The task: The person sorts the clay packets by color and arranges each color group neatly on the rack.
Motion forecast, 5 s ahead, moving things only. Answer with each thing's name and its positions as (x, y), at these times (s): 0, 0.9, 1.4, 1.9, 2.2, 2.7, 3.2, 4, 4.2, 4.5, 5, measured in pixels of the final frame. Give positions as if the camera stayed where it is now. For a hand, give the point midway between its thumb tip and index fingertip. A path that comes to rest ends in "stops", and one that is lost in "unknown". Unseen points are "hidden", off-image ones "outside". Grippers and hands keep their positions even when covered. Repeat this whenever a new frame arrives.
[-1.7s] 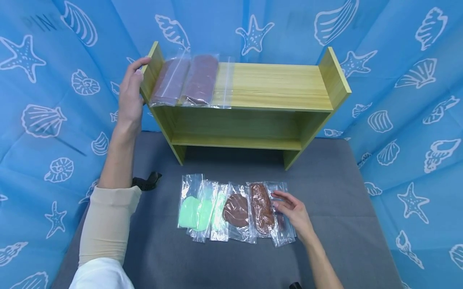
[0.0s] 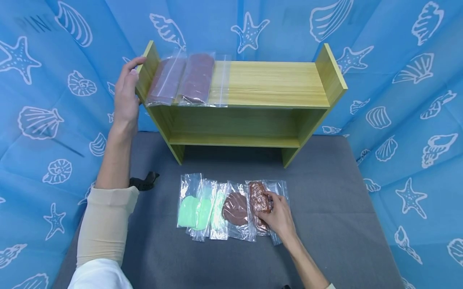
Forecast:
reddish-brown oblong clay packet: (260, 206) (260, 201) (266, 189) (271, 179) (276, 173) (292, 161) (308, 143) (295, 89) (287, 79) (276, 73) (265, 66)
right hand: (265, 204) (269, 195) (278, 185) (285, 177) (290, 173) (308, 160) (329, 140) (317, 84) (308, 74) (294, 66) (279, 59)

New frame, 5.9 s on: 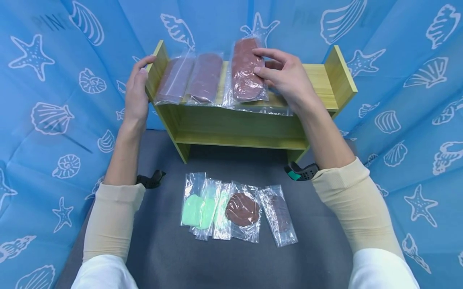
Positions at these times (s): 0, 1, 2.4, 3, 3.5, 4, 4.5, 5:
reddish-brown oblong clay packet: (247, 71) (237, 79) stops
right hand: (258, 61) (252, 72) (288, 84) (303, 111) (316, 137) (319, 162) (310, 180) (302, 195)

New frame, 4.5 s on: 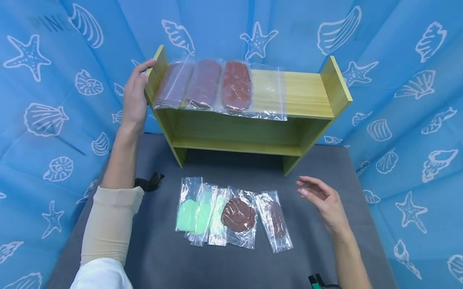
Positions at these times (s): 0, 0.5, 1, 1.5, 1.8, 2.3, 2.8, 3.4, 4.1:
purplish-brown oval clay packet: (276, 221) (276, 221) (276, 221) (276, 221) (276, 221) (275, 219) (273, 219) (273, 217) (279, 206)
right hand: (306, 186) (298, 201) (294, 207) (289, 213) (287, 217) (278, 219) (276, 219) (276, 218) (290, 203)

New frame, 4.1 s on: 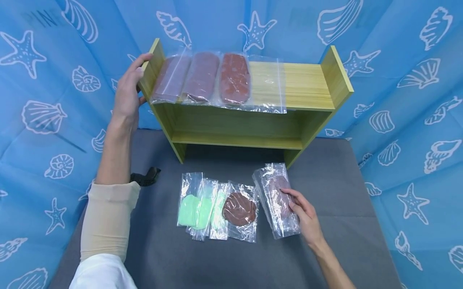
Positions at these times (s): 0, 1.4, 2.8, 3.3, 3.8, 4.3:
purplish-brown oval clay packet: (279, 200) (316, 166) (317, 82) (292, 76) (274, 77) (268, 79)
right hand: (290, 197) (326, 164) (325, 77) (298, 70) (281, 71) (271, 74)

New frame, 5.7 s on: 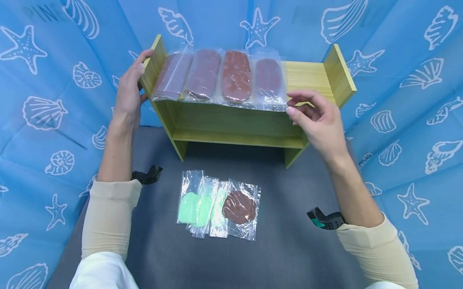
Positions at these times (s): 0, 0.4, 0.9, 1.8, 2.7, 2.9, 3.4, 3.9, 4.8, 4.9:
right hand: (292, 102) (293, 124) (293, 149) (277, 179) (269, 197) (266, 200) (259, 207) (252, 209) stops

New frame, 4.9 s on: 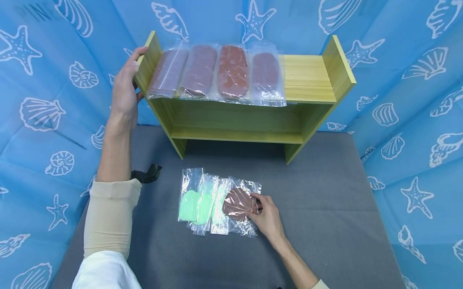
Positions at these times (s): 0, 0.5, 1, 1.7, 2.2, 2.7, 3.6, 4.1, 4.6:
round brown clay packet: (239, 204) (240, 203) (246, 197) (262, 183) (282, 174) (300, 167) (343, 137) (356, 93) (336, 70)
right hand: (252, 204) (252, 202) (262, 194) (283, 182) (306, 172) (327, 166) (382, 138) (396, 93) (374, 64)

